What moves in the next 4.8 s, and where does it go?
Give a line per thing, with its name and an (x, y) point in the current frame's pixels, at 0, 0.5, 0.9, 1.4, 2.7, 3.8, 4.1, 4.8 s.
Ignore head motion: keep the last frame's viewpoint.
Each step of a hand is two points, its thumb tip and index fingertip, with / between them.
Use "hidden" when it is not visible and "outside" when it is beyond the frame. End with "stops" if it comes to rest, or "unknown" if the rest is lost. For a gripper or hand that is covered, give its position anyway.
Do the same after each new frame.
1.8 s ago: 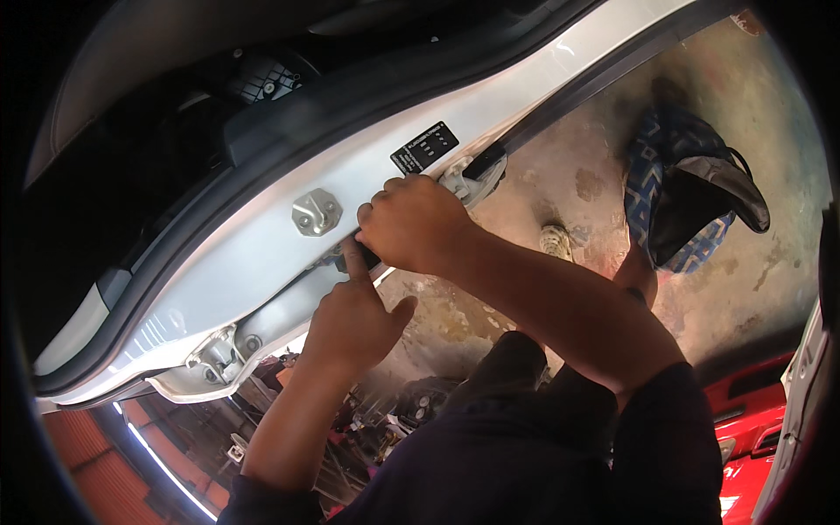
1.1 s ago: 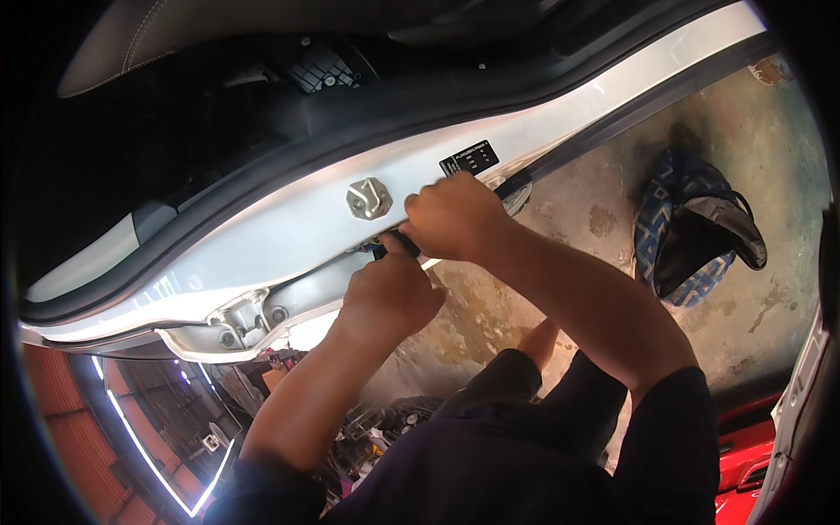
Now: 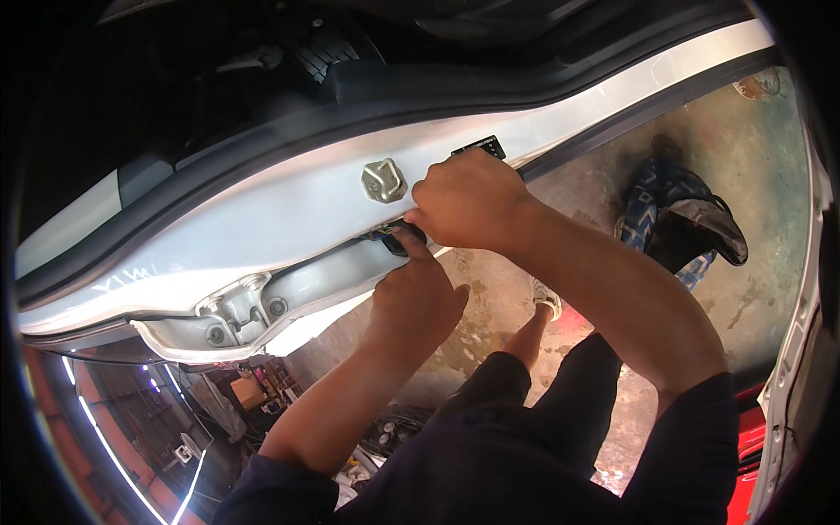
yellow-handled screwdriver: hidden hidden hidden (408, 214) (365, 243) (375, 238) (377, 237) hidden
dented white rear car door: (308, 299) (308, 299) (308, 299) (308, 299) (284, 334) (291, 332) stops
left hand: (459, 292)/(395, 237) (463, 287)/(422, 258) (444, 367)/(420, 295) (170, 363)/(125, 325) (193, 363)/(157, 313) (191, 360)/(158, 314) (190, 359)/(158, 313) (187, 354)/(151, 310)
right hand: (418, 218)/(449, 213) (411, 227)/(440, 225) (412, 226)/(438, 210) (416, 223)/(445, 213) (397, 265)/(393, 247) (387, 252)/(389, 235) (399, 262)/(396, 238) (445, 278)/(441, 256)

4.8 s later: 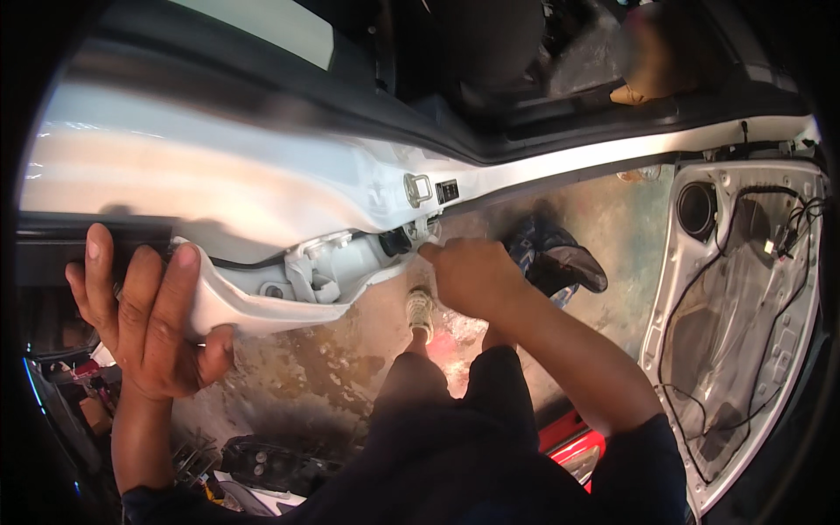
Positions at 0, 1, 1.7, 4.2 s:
dented white rear car door: (315, 304) (337, 291) (361, 285) (201, 366)
left hand: (208, 326)/(173, 242) (198, 339)/(145, 255) (196, 342)/(140, 254) (131, 489)/(128, 472)
right hand: (448, 273)/(435, 258) (379, 247)/(396, 238) (387, 242)/(392, 237) (490, 399)/(495, 405)

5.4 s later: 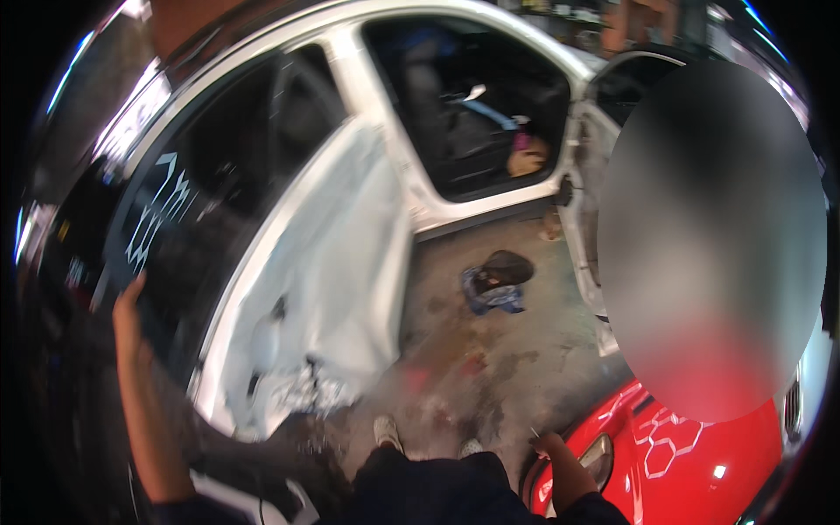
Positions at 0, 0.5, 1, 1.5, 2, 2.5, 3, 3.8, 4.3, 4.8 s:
yellow-handled screwdriver: (538, 436) (510, 420) (439, 393) (372, 361) (316, 329) (373, 187) (387, 184) stops
dented white rear car door: (282, 256) (327, 252) (368, 216) (370, 173) stops
left hand: (140, 274)/(150, 270) (173, 279)/(175, 263) (181, 343)/(174, 283) (224, 281)/(237, 273) (285, 208)/(288, 204) (347, 176)/(340, 181) stops
right hand: (530, 443)/(538, 447) (494, 432)/(498, 432) (393, 434)/(396, 436) (347, 431)/(348, 435) (306, 331)/(317, 335) (364, 188)/(376, 190) (379, 184)/(390, 187) (385, 183)/(389, 178) (383, 182)/(387, 183) (386, 178)/(389, 175)

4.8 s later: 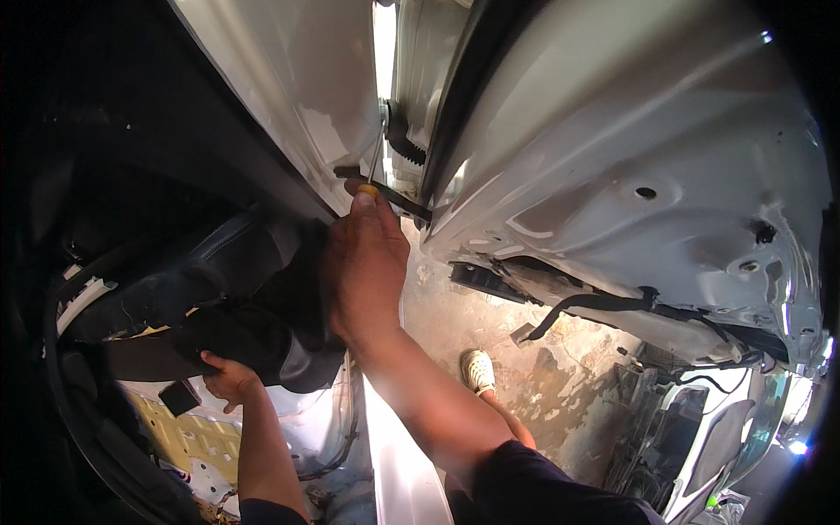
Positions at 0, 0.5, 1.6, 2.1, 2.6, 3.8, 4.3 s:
yellow-handled screwdriver: (369, 189) (364, 182) (385, 194) (387, 192) (390, 200) (377, 196) (387, 202)
right hand: (364, 197)/(345, 185) (360, 189)/(338, 179) (385, 201)/(366, 197) (386, 201)/(367, 196) (406, 204)/(363, 192) (394, 193)/(352, 188) (399, 199)/(361, 202)

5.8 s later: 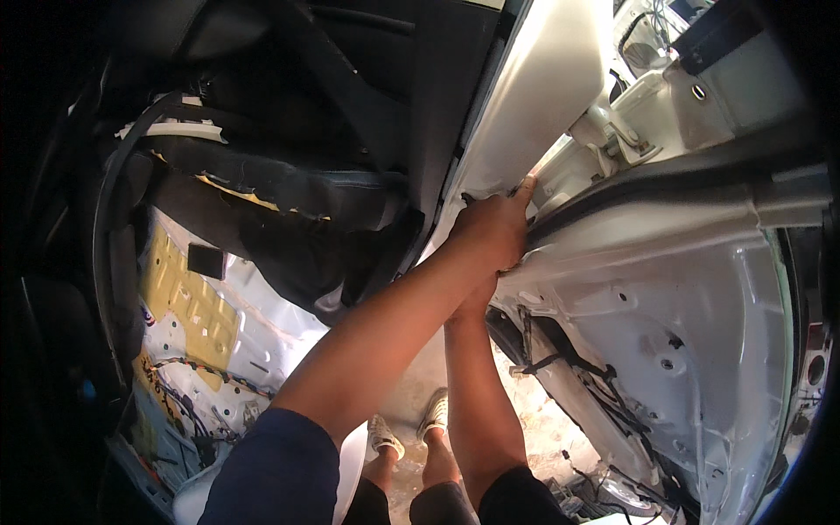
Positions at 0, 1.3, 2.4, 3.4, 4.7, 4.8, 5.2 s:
yellow-handled screwdriver: hidden hidden (488, 249) (471, 228) (476, 293) (458, 341) (483, 402)
left hand: (506, 230)/(526, 182) (522, 240)/(524, 209) (513, 225)/(521, 215) (486, 224)/(506, 205) (511, 240)/(522, 209) (505, 238)/(516, 202) (487, 244)/(493, 222)
right hand: (479, 248)/(470, 226) (436, 257)/(450, 239) (494, 257)/(474, 255) (489, 204)/(468, 208) (488, 301)/(460, 295) (474, 347)/(450, 341) (482, 419)/(478, 408)

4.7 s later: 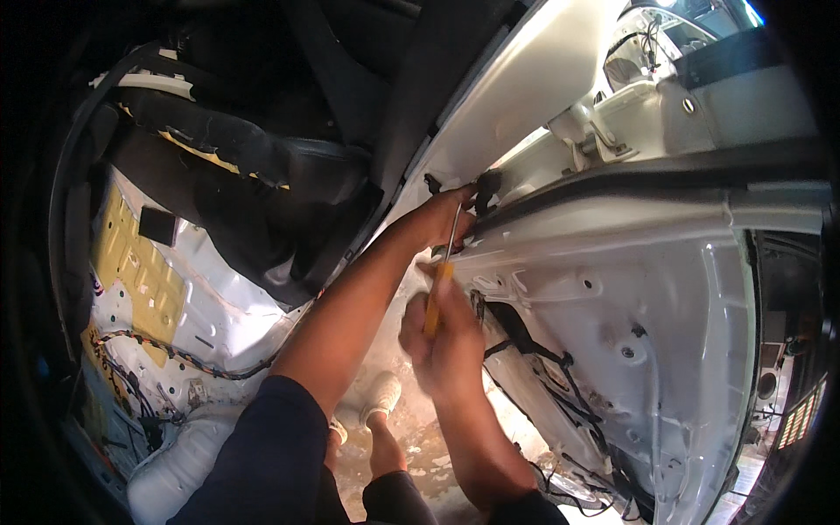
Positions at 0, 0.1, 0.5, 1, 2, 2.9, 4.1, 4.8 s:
yellow-handled screwdriver: (445, 270) (422, 320) (435, 386) (430, 424) (153, 368) (150, 388) hidden hidden
dented white rear car door: (663, 315) (663, 315) (663, 315) (663, 315) (663, 315) (663, 315) outside outside
left hand: (471, 225)/(484, 196) (465, 223)/(479, 189) (446, 227)/(454, 206) (439, 195)/(442, 191) (185, 357)/(167, 335) (354, 484)/(356, 468) unknown
right hand: (449, 282)/(418, 274) (430, 329)/(404, 322) (432, 404)/(427, 393) (431, 441)/(435, 428) (441, 453)/(436, 463) (611, 513)/(604, 503) outside (552, 523)/(556, 503)

